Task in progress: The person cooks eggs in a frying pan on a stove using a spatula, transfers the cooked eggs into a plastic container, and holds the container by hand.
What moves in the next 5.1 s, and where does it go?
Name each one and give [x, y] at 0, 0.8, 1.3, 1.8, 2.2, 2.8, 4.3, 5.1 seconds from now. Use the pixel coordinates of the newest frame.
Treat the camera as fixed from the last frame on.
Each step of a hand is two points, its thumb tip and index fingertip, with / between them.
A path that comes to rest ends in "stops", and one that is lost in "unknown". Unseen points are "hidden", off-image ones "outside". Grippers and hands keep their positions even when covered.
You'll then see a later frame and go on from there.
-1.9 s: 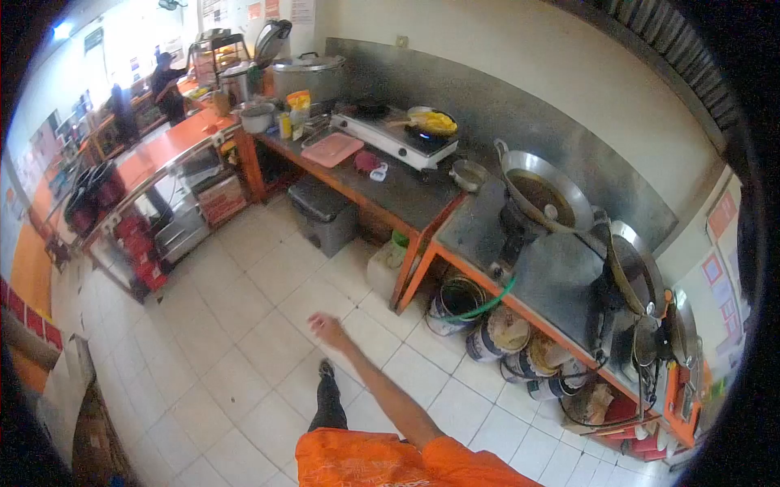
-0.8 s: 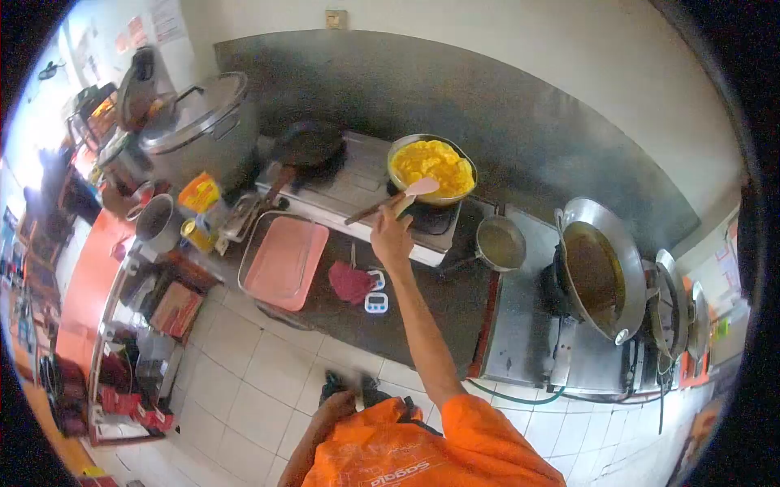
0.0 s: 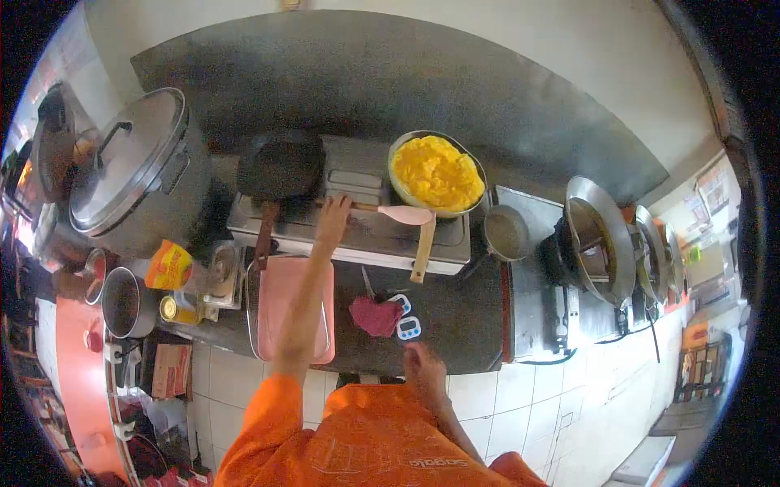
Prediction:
pink spatula with wooden handle: [379, 209] [515, 237] [498, 190] [465, 208] [447, 194] [496, 181] [460, 190] [482, 188]
left hand: [347, 216]/[349, 199] [465, 292]/[461, 269] [424, 256]/[414, 254] [432, 247]/[430, 261] stops
right hand: [410, 355]/[411, 351] [471, 301]/[473, 287] [535, 190]/[539, 186] [491, 211]/[492, 211] [474, 211]/[474, 206] [521, 191]/[523, 191] [492, 201]/[489, 198] [514, 201]/[516, 205]

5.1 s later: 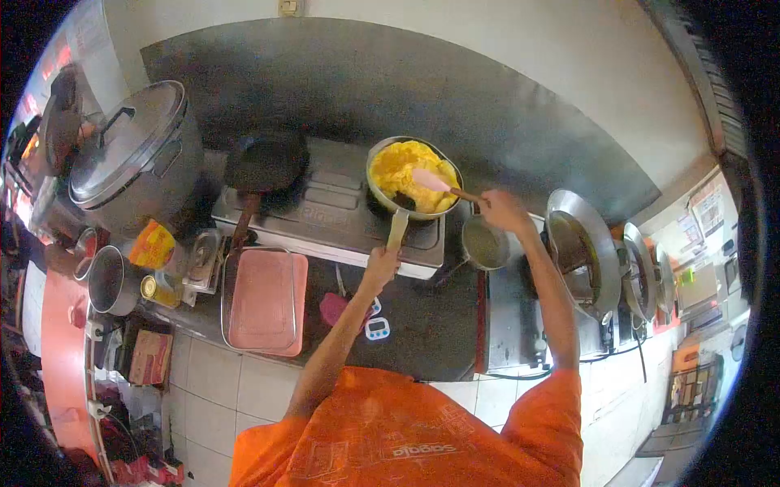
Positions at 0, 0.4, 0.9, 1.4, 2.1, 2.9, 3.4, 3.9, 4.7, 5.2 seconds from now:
pink spatula with wooden handle: [455, 191] [415, 192] [423, 182] [464, 177] [472, 186] [458, 174] [458, 205] [444, 199] [461, 143] [433, 140]
right hand: [483, 201]/[485, 207] [393, 204]/[393, 201] [432, 198]/[432, 187] [484, 185]/[487, 192] [477, 188]/[484, 190] [477, 179]/[480, 182] [478, 221]/[484, 218] [462, 208]/[470, 211] [477, 143]/[486, 144] [450, 131]/[458, 132]

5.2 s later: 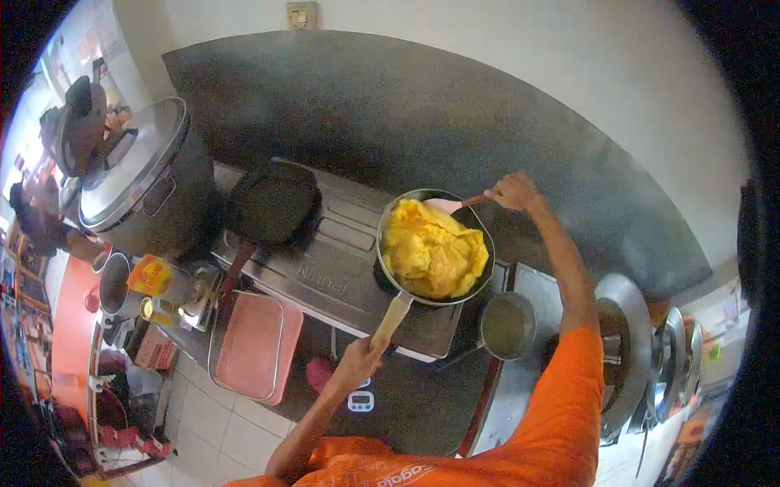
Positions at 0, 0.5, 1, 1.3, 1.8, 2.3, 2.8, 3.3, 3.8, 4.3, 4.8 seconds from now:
frying pan with light wooden handle: [434, 247] [438, 247] [430, 257] [423, 259] [418, 264] [421, 258] [424, 255] [427, 260] [425, 258] [430, 255] [426, 262]
pink spatula with wooden handle: [467, 202] [467, 224] [484, 283] [457, 291] [471, 251] [493, 284] [474, 266] [452, 314] [492, 254] [467, 257] [471, 300]
yellow scrambled eggs: [433, 250] [439, 266] [433, 274] [422, 271] [413, 270] [421, 259] [423, 252] [413, 265] [422, 257] [422, 260] [419, 268]
right hand: [489, 195]/[500, 194] [494, 210]/[507, 203] [522, 280]/[539, 271] [480, 301]/[496, 292] [500, 263]/[522, 270] [498, 282]/[513, 289] [488, 280]/[503, 291] [465, 339]/[481, 341] [512, 262]/[525, 270] [493, 262]/[509, 267] [501, 321]/[514, 319]

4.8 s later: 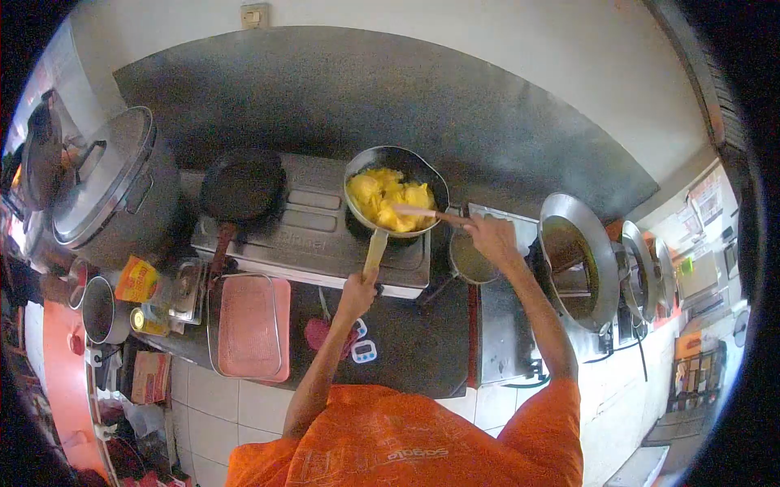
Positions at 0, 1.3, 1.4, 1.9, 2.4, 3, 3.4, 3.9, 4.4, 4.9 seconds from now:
frying pan with light wooden handle: [395, 192] [376, 203] [374, 204] [390, 212] [397, 202] [387, 196] [380, 195] [384, 194] stops
pink spatula with wooden handle: [439, 215] hidden hidden [401, 187] [428, 195] [415, 195] [433, 206] [418, 210] [419, 217] [452, 190]
yellow scrambled eggs: [390, 200] [382, 198] [381, 198] [397, 214] [394, 205] [381, 202] [377, 197] [374, 197] [378, 198] [386, 196]
left hand: [374, 268]/[371, 290] [338, 267]/[338, 263] [357, 265]/[355, 261] [368, 268]/[364, 265] [378, 271]/[371, 278] [383, 272]/[373, 282] [376, 267]/[375, 287] stops
right hand: [468, 226]/[478, 224] [362, 148]/[368, 141] [376, 145]/[380, 139] [405, 179]/[423, 163] [452, 190]/[455, 187] [440, 200]/[446, 197] [451, 212]/[457, 208] [440, 216]/[448, 212] [441, 232]/[442, 230] [465, 193]/[480, 199]

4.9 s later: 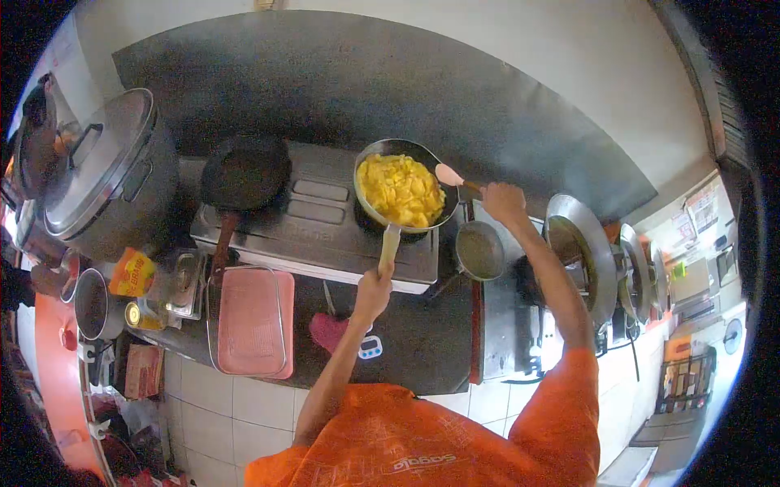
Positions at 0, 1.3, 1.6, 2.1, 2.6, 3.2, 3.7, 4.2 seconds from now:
pink spatula with wooden handle: [467, 186] [451, 205] [412, 216] [425, 188] [455, 207] [438, 180] [454, 206] [474, 202]
right hand: [480, 190]/[494, 197] [482, 210]/[485, 201] [450, 234]/[450, 227] [458, 197]/[455, 192] [496, 188]/[484, 186] [468, 183]/[468, 184] [489, 218]/[488, 219] [487, 211]/[488, 211]

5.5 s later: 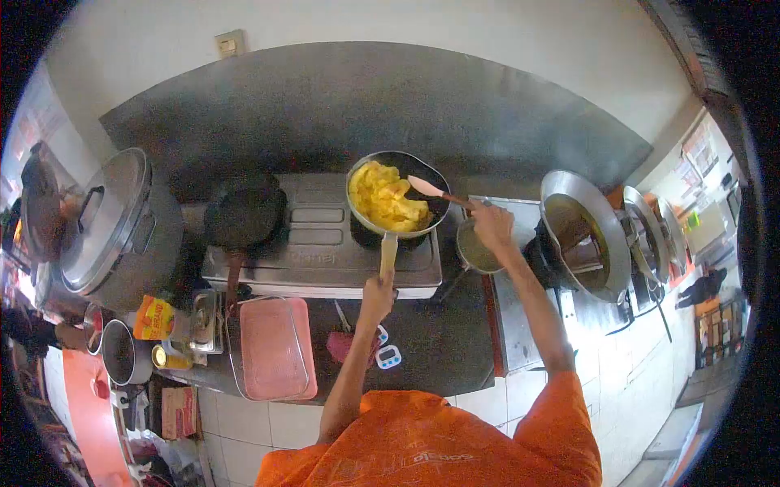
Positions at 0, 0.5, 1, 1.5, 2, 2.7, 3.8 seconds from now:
frying pan with light wooden handle: [397, 195] [396, 193] [393, 190] [396, 194] [390, 199] [379, 203] [386, 201]
pink spatula with wooden handle: [447, 196] [418, 157] [397, 163] [430, 179] [432, 210] [418, 172] [444, 213]
yellow scrambled eggs: [386, 197] [382, 202] [381, 207] [395, 209] stops
left hand: [390, 271]/[389, 293] [363, 270]/[359, 295] [360, 267]/[356, 288] [359, 275]/[357, 290] [354, 272]/[356, 291] [360, 273]/[355, 289] [360, 270]/[355, 293]
right hand: [479, 217]/[477, 208] [439, 149]/[451, 147] [413, 149]/[419, 142] [457, 174]/[456, 163] [477, 224]/[468, 208] [441, 165]/[459, 165] [480, 206]/[483, 193]

